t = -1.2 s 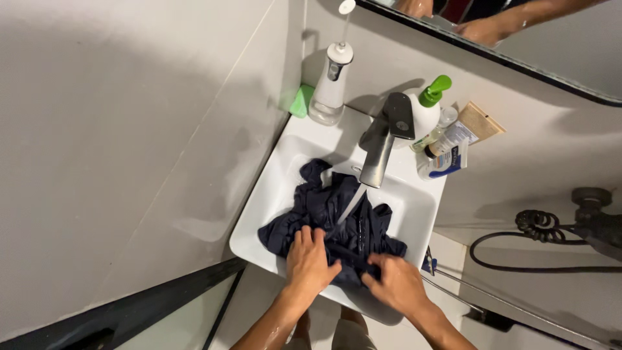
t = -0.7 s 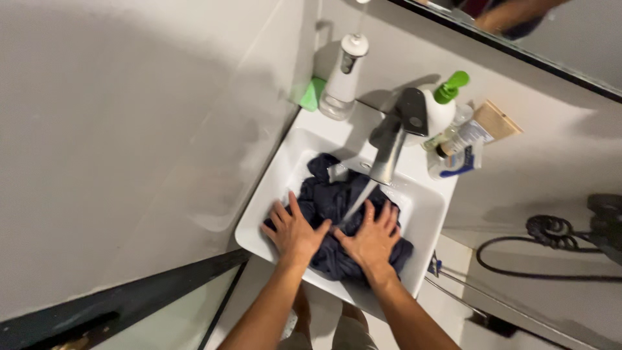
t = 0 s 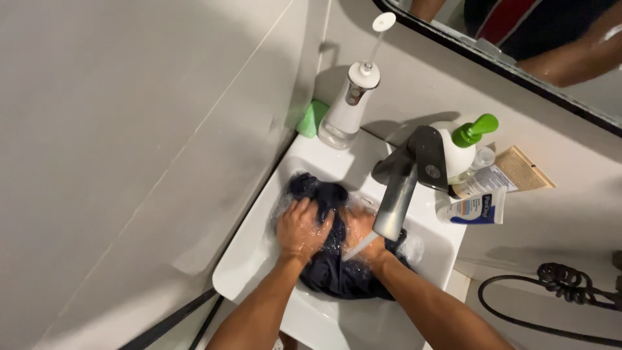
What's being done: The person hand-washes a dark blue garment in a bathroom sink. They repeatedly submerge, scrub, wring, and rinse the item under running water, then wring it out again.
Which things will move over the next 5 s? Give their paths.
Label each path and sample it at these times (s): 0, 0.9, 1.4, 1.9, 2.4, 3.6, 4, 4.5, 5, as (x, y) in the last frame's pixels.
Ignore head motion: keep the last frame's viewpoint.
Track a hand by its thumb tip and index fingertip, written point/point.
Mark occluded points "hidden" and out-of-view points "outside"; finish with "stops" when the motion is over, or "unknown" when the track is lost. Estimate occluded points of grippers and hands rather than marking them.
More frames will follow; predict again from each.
dark blue garment: (340, 243) (330, 261) (332, 258) (333, 261) (339, 264) (345, 262) (345, 250) (355, 264) (351, 262)
left hand: (333, 211)/(318, 201) (336, 239)/(323, 205) (336, 234)/(316, 203) (338, 213)/(332, 198) (328, 266)/(301, 227) (332, 318)/(330, 281) (320, 270)/(326, 234) (327, 310)/(337, 281) (350, 321)/(346, 299)
right hand: (348, 236)/(346, 201) (337, 258)/(354, 238) (368, 248)/(379, 230) (345, 230)/(350, 205) (351, 301)/(375, 267) (356, 331)/(351, 291) (370, 282)/(369, 254) (388, 333)/(387, 292) (366, 306)/(366, 296)

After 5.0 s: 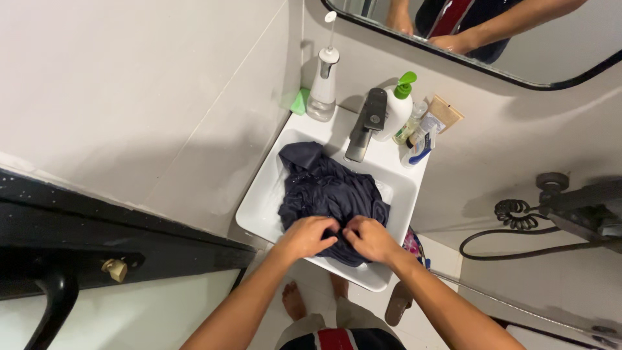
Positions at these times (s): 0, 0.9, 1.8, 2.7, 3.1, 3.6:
dark blue garment: (332, 201) (319, 204) (326, 202) (328, 205) (312, 192) (313, 209)
left hand: (335, 243)/(331, 230) (302, 217)/(279, 196) (306, 189)/(311, 183) (286, 194)/(260, 166) (316, 204)/(304, 153) (316, 194)/(310, 163)
right hand: (347, 233)/(348, 230) (320, 198)/(332, 179) (345, 193)/(342, 183) (403, 243)/(401, 226) (317, 218)/(329, 170) (319, 211)/(319, 176)

